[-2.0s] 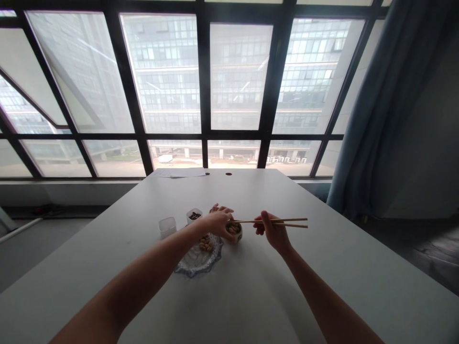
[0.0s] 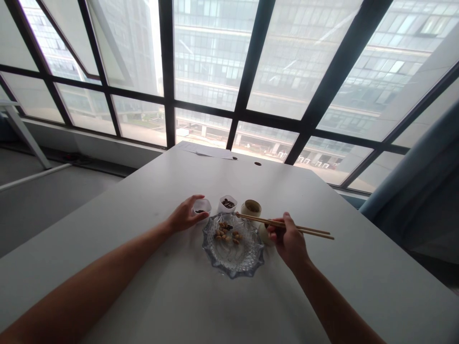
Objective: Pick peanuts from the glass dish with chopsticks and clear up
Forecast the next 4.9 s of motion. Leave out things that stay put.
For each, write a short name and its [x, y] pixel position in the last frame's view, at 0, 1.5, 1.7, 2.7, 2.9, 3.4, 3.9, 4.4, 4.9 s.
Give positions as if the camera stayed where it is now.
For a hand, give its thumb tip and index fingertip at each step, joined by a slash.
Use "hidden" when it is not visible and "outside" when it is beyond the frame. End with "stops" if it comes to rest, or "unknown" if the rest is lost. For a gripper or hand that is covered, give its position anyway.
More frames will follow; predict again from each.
pair of wooden chopsticks: [285, 226] [325, 225] [330, 224] [305, 228] [285, 233] [282, 234] [280, 239] [274, 239] [275, 238]
light brown peanut: [237, 215] [267, 201] [273, 200] hidden hidden hidden hidden hidden hidden
left hand: [207, 214]/[205, 198] [251, 216]/[246, 195] [257, 220]/[251, 203] [254, 217]/[251, 199] [233, 203]/[230, 190] [201, 209]/[199, 199] [203, 211]/[200, 199] stops
right hand: [285, 210]/[273, 222] [324, 207]/[301, 215] [331, 207]/[306, 215] [296, 212]/[283, 230] [271, 222]/[269, 240] [267, 224]/[263, 237] [263, 228]/[262, 243] [257, 228]/[256, 241] [258, 226]/[255, 239]

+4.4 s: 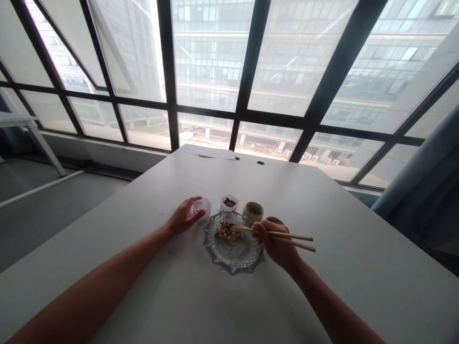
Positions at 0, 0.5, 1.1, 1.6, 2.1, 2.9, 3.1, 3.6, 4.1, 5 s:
right hand: [256, 225]/[255, 238] [257, 223]/[255, 236] [253, 226]/[257, 241] [253, 226]/[260, 243] [253, 227]/[260, 243] [257, 225]/[262, 242] [256, 225]/[261, 242] [253, 228]/[263, 244] [258, 225]/[268, 242] [254, 226]/[262, 242]

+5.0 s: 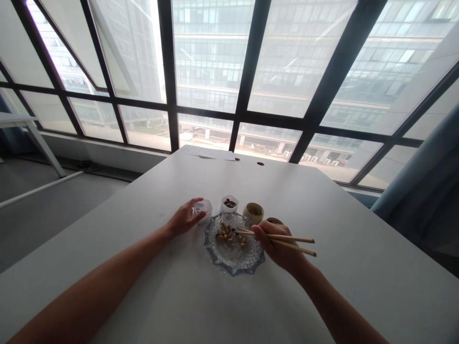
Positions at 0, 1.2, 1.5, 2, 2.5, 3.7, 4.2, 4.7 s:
pair of wooden chopsticks: [275, 239] [282, 236] [283, 235] [278, 236] [278, 238] [280, 236] [283, 232] [280, 237]
right hand: [254, 227]/[262, 243] [261, 224]/[267, 242] [262, 222]/[266, 240] [257, 224]/[263, 242] [257, 226]/[266, 243] [260, 225]/[265, 243] [264, 220]/[266, 236] [260, 225]/[265, 242]

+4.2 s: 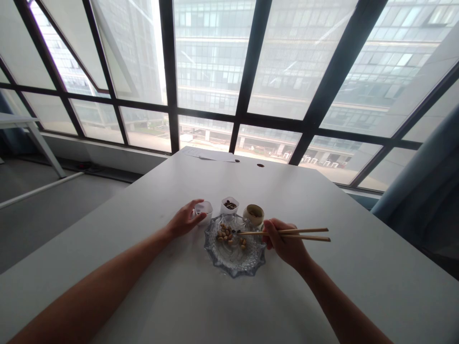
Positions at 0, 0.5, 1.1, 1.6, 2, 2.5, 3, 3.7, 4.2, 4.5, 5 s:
pair of wooden chopsticks: [283, 234] [281, 239] [283, 233] [277, 236] [273, 243] [275, 244] [275, 242] [274, 247] [290, 221] [293, 222] [299, 221]
small dark bean: hidden hidden hidden hidden hidden hidden hidden hidden [241, 217] [243, 215] [252, 208]
right hand: [265, 222]/[267, 238] [261, 227]/[266, 244] [264, 219]/[266, 236] [258, 223]/[264, 242] [251, 229]/[265, 246] [252, 232]/[265, 250] [254, 230]/[261, 247] [253, 236]/[258, 251] [286, 207]/[278, 219] [287, 205]/[279, 218] [295, 202]/[289, 215]

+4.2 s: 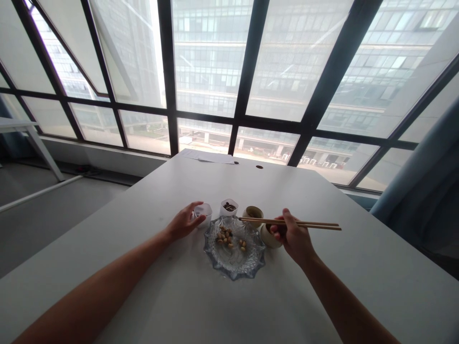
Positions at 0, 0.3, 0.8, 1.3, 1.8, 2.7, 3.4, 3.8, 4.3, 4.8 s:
pair of wooden chopsticks: [289, 223] [292, 223] [298, 222] [303, 221] [237, 224] [254, 234] [276, 229] [302, 224] [331, 218] [339, 214]
small dark bean: [240, 219] [242, 217] [251, 210] [255, 206] [197, 210] hidden hidden hidden hidden hidden
light brown peanut: hidden hidden hidden hidden hidden hidden [233, 217] [246, 209] [273, 200] [284, 214]
left hand: [205, 216]/[203, 204] [205, 216]/[203, 204] [207, 223]/[201, 202] [203, 219]/[201, 204] [204, 221]/[200, 204] [205, 222]/[202, 207] [205, 223]/[202, 206] [203, 213]/[197, 192] [258, 226]/[252, 210] [266, 230]/[264, 205]
right hand: [284, 208]/[277, 220] [285, 206]/[278, 219] [294, 203]/[288, 216] [300, 203]/[293, 216] [216, 214]/[222, 222] [233, 225]/[240, 242] [271, 211]/[267, 224] [296, 205]/[280, 217] [328, 199]/[308, 209] [325, 197]/[313, 213]

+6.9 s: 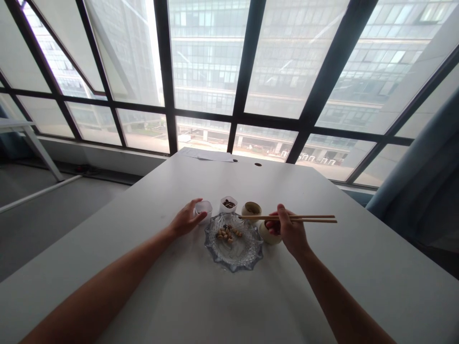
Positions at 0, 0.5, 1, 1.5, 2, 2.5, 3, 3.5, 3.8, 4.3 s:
pair of wooden chopsticks: [288, 218] [298, 216] [310, 215] [311, 216] [235, 224] [271, 225] [258, 234] [272, 220] [277, 219] [284, 240]
small dark bean: [240, 217] [247, 214] [257, 209] [258, 207] [204, 210] hidden hidden hidden hidden hidden
light brown peanut: hidden hidden hidden hidden hidden hidden hidden [225, 222] [233, 213] [234, 209]
right hand: [279, 204]/[270, 217] [288, 201]/[280, 214] [301, 199]/[291, 211] [302, 198]/[291, 210] [217, 216]/[220, 225] [254, 213]/[252, 229] [241, 226]/[246, 242] [263, 206]/[258, 220] [274, 203]/[269, 215] [265, 218]/[259, 226]

